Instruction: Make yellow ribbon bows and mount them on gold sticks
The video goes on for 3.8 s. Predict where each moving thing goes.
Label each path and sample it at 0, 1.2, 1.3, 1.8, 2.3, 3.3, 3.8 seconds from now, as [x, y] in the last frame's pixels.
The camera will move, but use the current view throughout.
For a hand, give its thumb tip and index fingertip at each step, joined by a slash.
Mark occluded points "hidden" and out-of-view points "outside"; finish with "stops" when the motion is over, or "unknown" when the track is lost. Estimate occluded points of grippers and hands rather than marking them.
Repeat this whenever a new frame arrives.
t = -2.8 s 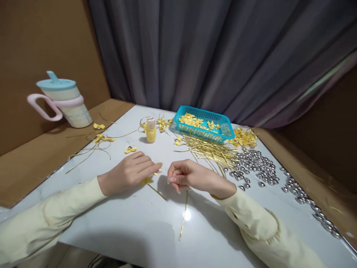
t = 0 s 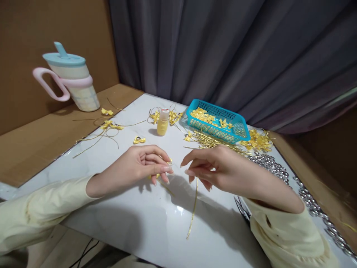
small piece of clear tape: [178, 170] [175, 170] [175, 170] [178, 167] [173, 168] [170, 168] [170, 167]
left hand: [172, 167]/[171, 166] [169, 169]/[175, 167] [169, 170]/[174, 168] [164, 165]/[169, 162] stops
right hand: [190, 172]/[182, 174] [177, 172]/[171, 166] [175, 173]/[171, 171] [185, 172]/[187, 175] [177, 172]/[177, 177] [176, 171]/[172, 178] [174, 169]/[172, 176]

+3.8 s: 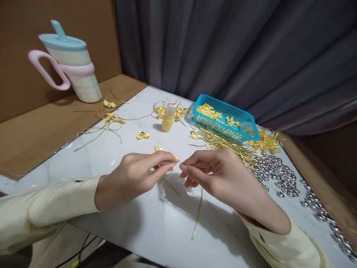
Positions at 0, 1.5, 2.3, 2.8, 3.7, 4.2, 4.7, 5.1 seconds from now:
right hand: [182, 169]/[179, 177] [184, 168]/[179, 177] [182, 166]/[178, 175] [182, 165]/[178, 175] [183, 166]/[178, 174] [181, 165]/[176, 173] [177, 165]/[180, 170] [177, 162]/[183, 168]

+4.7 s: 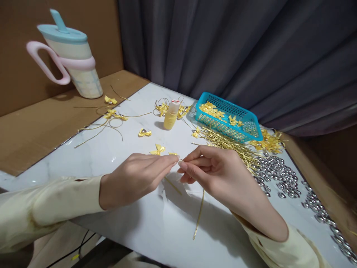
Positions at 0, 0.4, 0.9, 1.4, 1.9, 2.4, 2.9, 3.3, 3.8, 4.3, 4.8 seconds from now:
right hand: [180, 164]/[183, 170] [180, 162]/[186, 168] [180, 158]/[186, 161] [182, 161]/[184, 157] [182, 161]/[185, 155] [193, 152]/[191, 154] [191, 156]/[180, 158] [189, 157]/[182, 161] [189, 157]/[182, 162] [193, 150]/[183, 156] [200, 151]/[184, 153]

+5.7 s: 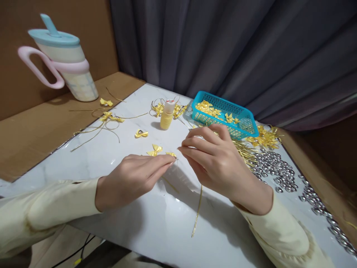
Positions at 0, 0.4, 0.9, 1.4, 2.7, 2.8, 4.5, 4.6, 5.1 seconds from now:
small piece of clear tape: hidden hidden hidden hidden hidden hidden hidden [260, 216] [252, 219]
left hand: [168, 163]/[173, 162] [167, 167]/[174, 164] [169, 167]/[177, 162] [170, 165]/[177, 160] [185, 104]/[186, 103] [185, 105]/[186, 104] [255, 191]/[244, 178] [257, 210]/[246, 192] [266, 263]/[264, 243]
right hand: [190, 150]/[182, 157] [201, 128]/[196, 136] [236, 77]/[227, 82] [236, 79]/[225, 86] unknown

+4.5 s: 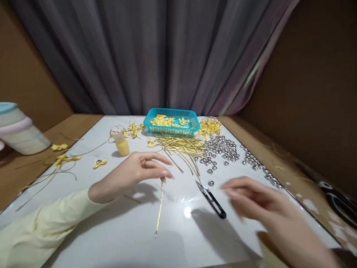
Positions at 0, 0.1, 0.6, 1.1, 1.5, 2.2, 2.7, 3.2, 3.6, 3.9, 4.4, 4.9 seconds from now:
small piece of clear tape: hidden [182, 187] [183, 193] [184, 193] [181, 192] [183, 195] [187, 196] [185, 197] [183, 199] [185, 198] [186, 194] [186, 194]
left hand: [170, 171]/[171, 165] [174, 184]/[177, 175] [183, 218]/[193, 207] [181, 205]/[183, 207] [186, 214]/[188, 221] [184, 200]/[184, 206] [182, 201]/[182, 205] [193, 220]/[193, 225] [185, 215]/[182, 221] [182, 205]/[179, 211] [184, 201]/[180, 203] [185, 199]/[181, 203]
right hand: [214, 193]/[209, 190] [197, 187]/[193, 182] [177, 197]/[187, 185] [186, 188]/[188, 189] [183, 187]/[187, 187] [187, 196]/[191, 213] [191, 180]/[189, 190] [186, 178]/[181, 170] [183, 203]/[189, 210] [188, 200]/[192, 214] [191, 195]/[194, 208] [190, 194]/[193, 209]

